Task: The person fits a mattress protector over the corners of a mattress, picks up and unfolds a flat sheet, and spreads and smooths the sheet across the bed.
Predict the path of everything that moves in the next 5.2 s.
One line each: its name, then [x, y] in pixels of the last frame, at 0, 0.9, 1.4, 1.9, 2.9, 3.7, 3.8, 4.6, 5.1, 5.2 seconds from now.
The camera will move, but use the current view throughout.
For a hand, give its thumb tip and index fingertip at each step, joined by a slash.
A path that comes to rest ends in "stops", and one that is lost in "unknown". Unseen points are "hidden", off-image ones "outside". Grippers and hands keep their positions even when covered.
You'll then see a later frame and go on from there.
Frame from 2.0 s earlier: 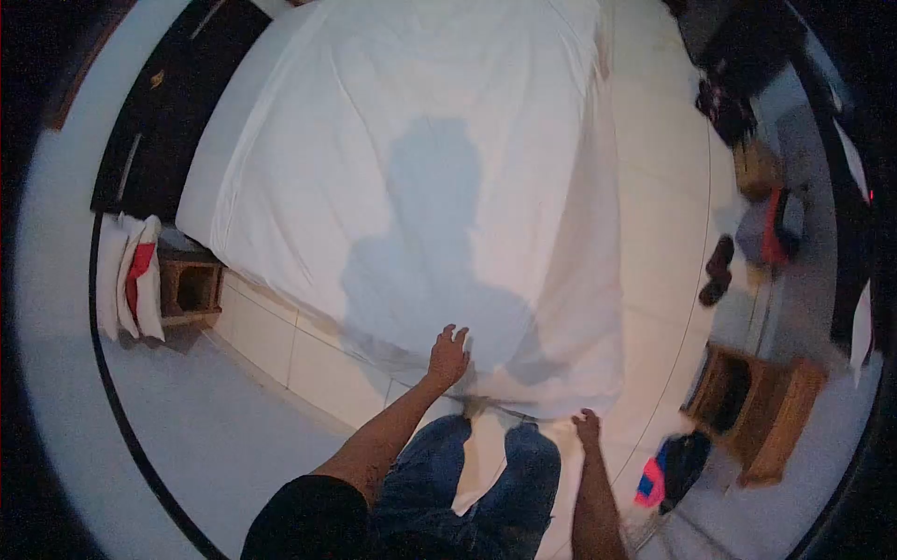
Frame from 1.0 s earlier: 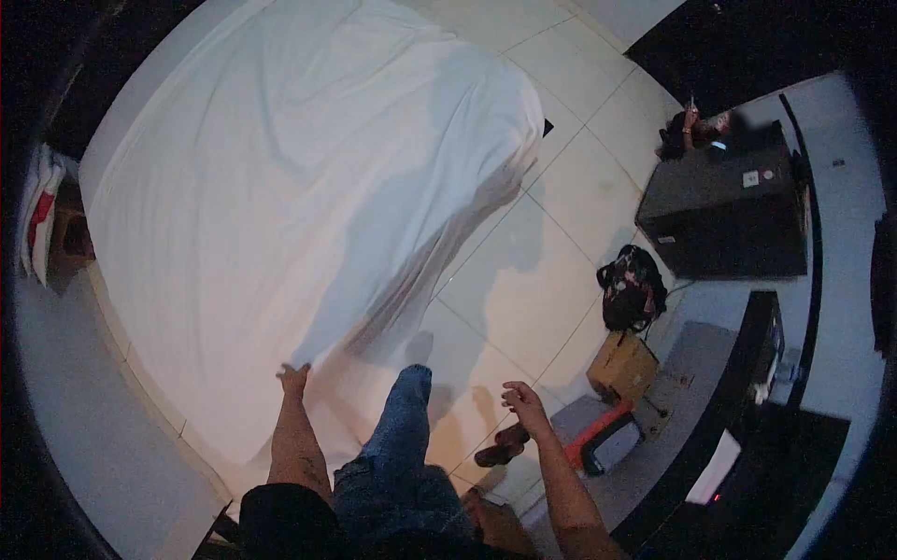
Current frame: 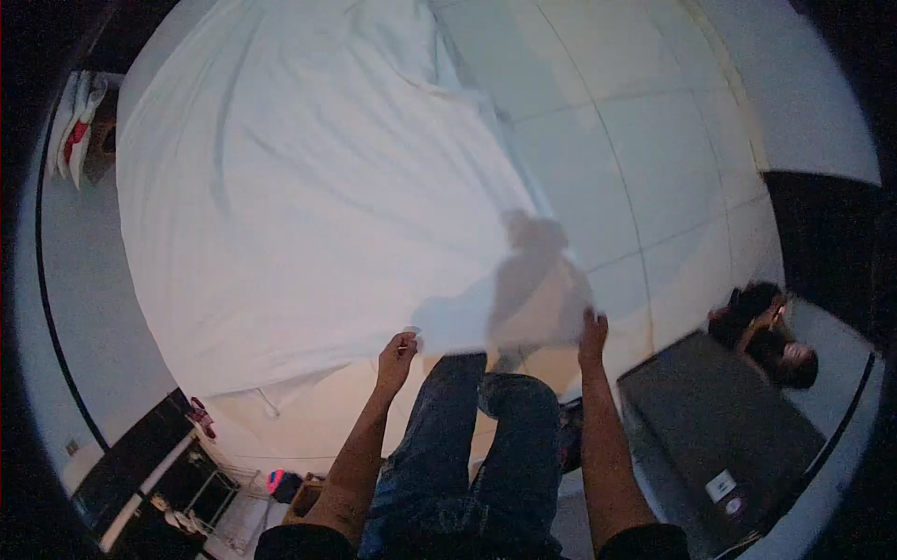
white flat sheet: [329, 203] [309, 121] [308, 148] [308, 148] [270, 33] [265, 25] [268, 31] [272, 41] outside outside
left hand: [414, 346]/[413, 335] [520, 245]/[500, 242] [471, 52]/[484, 55] outside outside outside outside outside outside outside
right hand: [576, 314]/[586, 307] [670, 149]/[665, 143] [662, 33]/[655, 34] outside outside outside outside outside outside outside

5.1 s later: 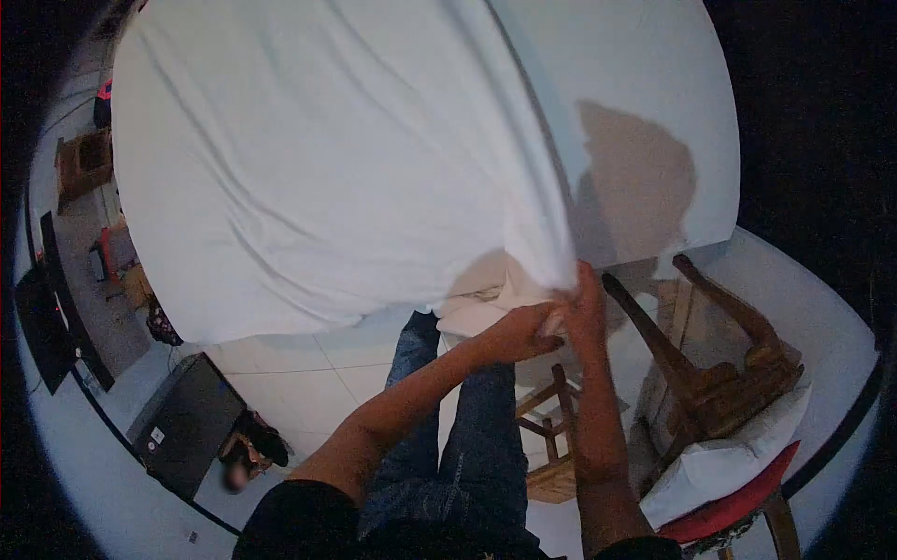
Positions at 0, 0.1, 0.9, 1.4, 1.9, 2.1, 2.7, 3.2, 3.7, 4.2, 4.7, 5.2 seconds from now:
white flat sheet: [336, 161] [351, 163] [383, 129] [386, 125] [398, 162] [410, 178] [403, 192] [343, 214] [245, 250] [280, 218] [228, 250] [187, 253]
left hand: [555, 339]/[563, 315] [567, 323]/[579, 291] [572, 239]/[555, 213] [521, 261]/[508, 242] [461, 303]/[464, 301] [459, 299]/[462, 302] [505, 284]/[502, 262] [333, 342]/[333, 342] [221, 329]/[231, 328] [227, 345]/[229, 346] [204, 338]/[202, 334] [185, 318]/[188, 317]
right hand: [553, 289]/[572, 266] [610, 274]/[619, 262] [677, 259]/[682, 251] [683, 251]/[686, 245] [669, 246]/[671, 244] [668, 254]/[674, 252] [555, 290]/[564, 276] [484, 309]/[480, 287] [353, 352]/[361, 330] [324, 332]/[325, 333] [307, 319]/[307, 323] [220, 356]/[221, 353]

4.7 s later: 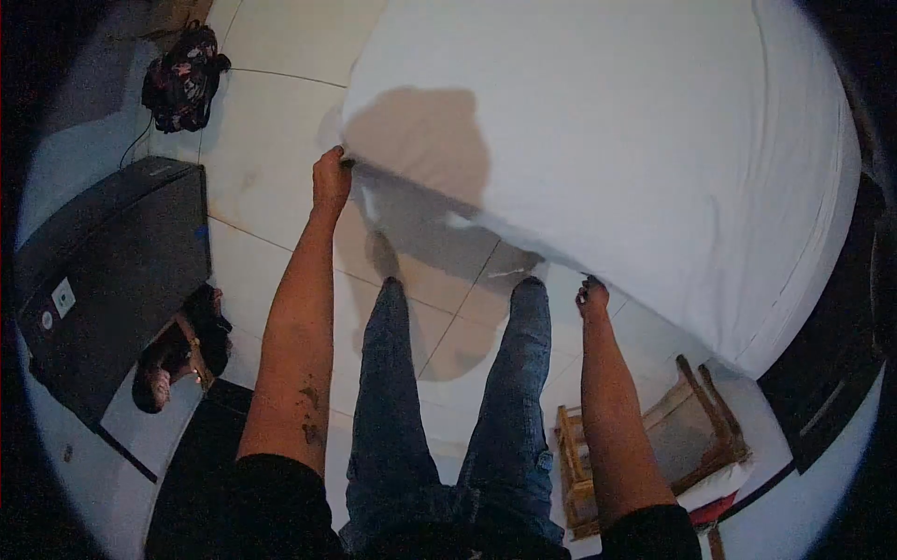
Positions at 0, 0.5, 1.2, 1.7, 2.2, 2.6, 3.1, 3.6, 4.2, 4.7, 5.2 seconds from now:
white flat sheet: [596, 133] [631, 100] [629, 52] [629, 67] [629, 67] hidden hidden hidden [635, 59] stops
left hand: [347, 166]/[341, 155] [349, 103]/[349, 106] [361, 52]/[357, 57] [260, 11]/[260, 17] outside unknown
right hand: [587, 279]/[584, 283] [452, 248]/[452, 242] [437, 121]/[466, 118] [376, 42]/[443, 26] outside unknown

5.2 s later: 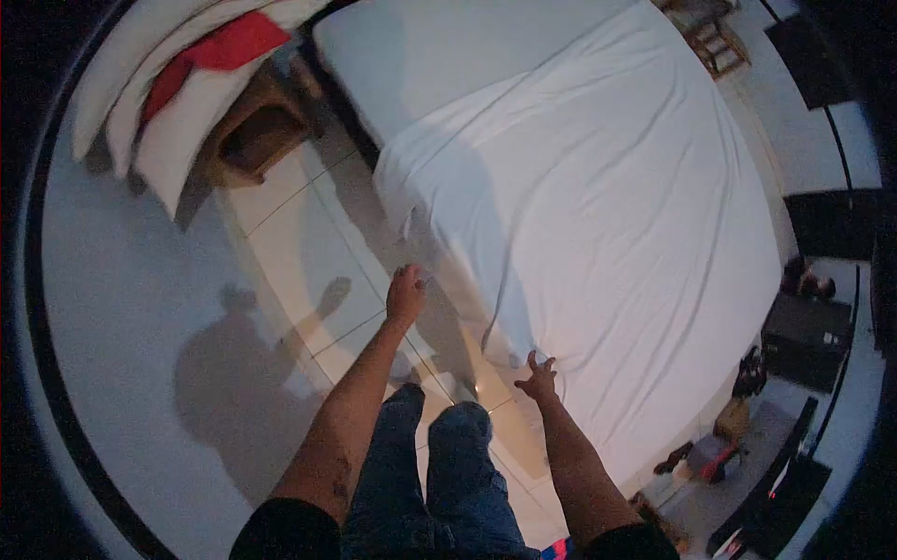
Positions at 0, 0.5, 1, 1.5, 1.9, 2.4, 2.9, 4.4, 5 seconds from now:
white flat sheet: [596, 231] [599, 180] [554, 148] [561, 139] [552, 181] [564, 192] [561, 200] [552, 140] [554, 144]
left hand: [421, 285]/[417, 275] [417, 175]/[412, 176] [340, 102]/[339, 104] [331, 97]/[329, 102] [350, 117]/[350, 115] [345, 87]/[343, 89] [336, 69]/[333, 71] [354, 87]/[351, 82] [362, 85]/[354, 63]
right hand: [514, 388]/[534, 351] [511, 348]/[525, 330] [395, 169]/[409, 170] [385, 199]/[381, 202] [433, 243]/[425, 256] [452, 257]/[440, 263] [432, 242]/[419, 249] [416, 168]/[426, 175] unknown

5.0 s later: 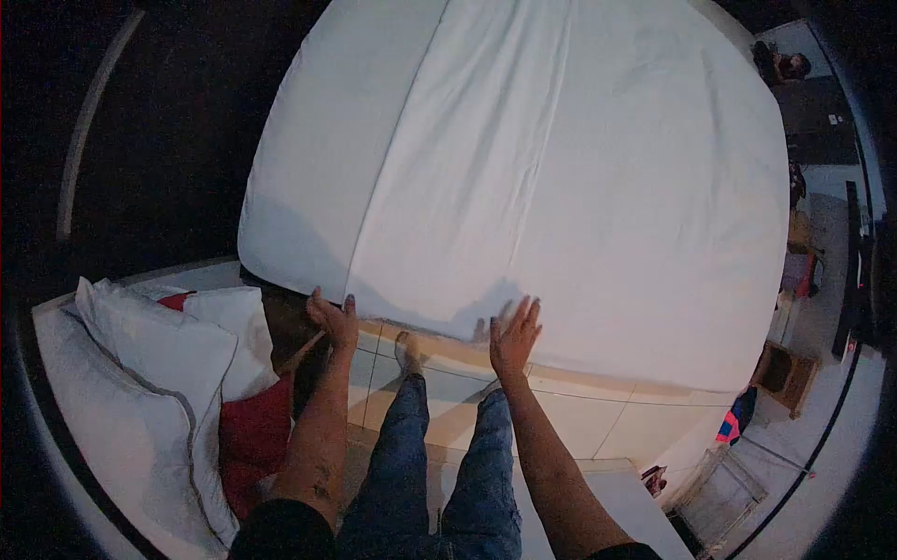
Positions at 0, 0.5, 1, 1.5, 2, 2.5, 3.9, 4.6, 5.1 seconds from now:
white flat sheet: [582, 203] [600, 195] [604, 200] [604, 200] [587, 185] [564, 196] [587, 176] stops
left hand: [351, 297]/[318, 286] [359, 310]/[350, 304] [403, 307]/[389, 288] [512, 363]/[491, 346] [406, 164]/[391, 154] [408, 103]/[399, 110] [630, 378]/[635, 359] [710, 366]/[705, 356] [745, 346]/[737, 329]

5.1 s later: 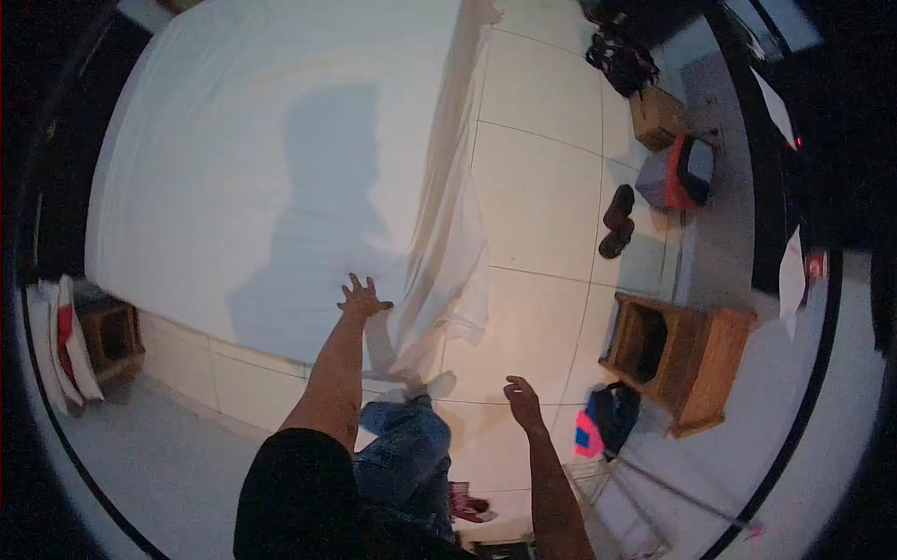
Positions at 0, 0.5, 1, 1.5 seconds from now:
white flat sheet: [294, 182] [294, 182] [294, 182] [325, 87]
left hand: [394, 307]/[367, 280] [395, 285]/[362, 282] [438, 144]/[444, 147] [437, 162]/[445, 161]
right hand: [503, 391]/[504, 381] [527, 255]/[520, 252] [488, 63]/[485, 63] [467, 50]/[466, 49]

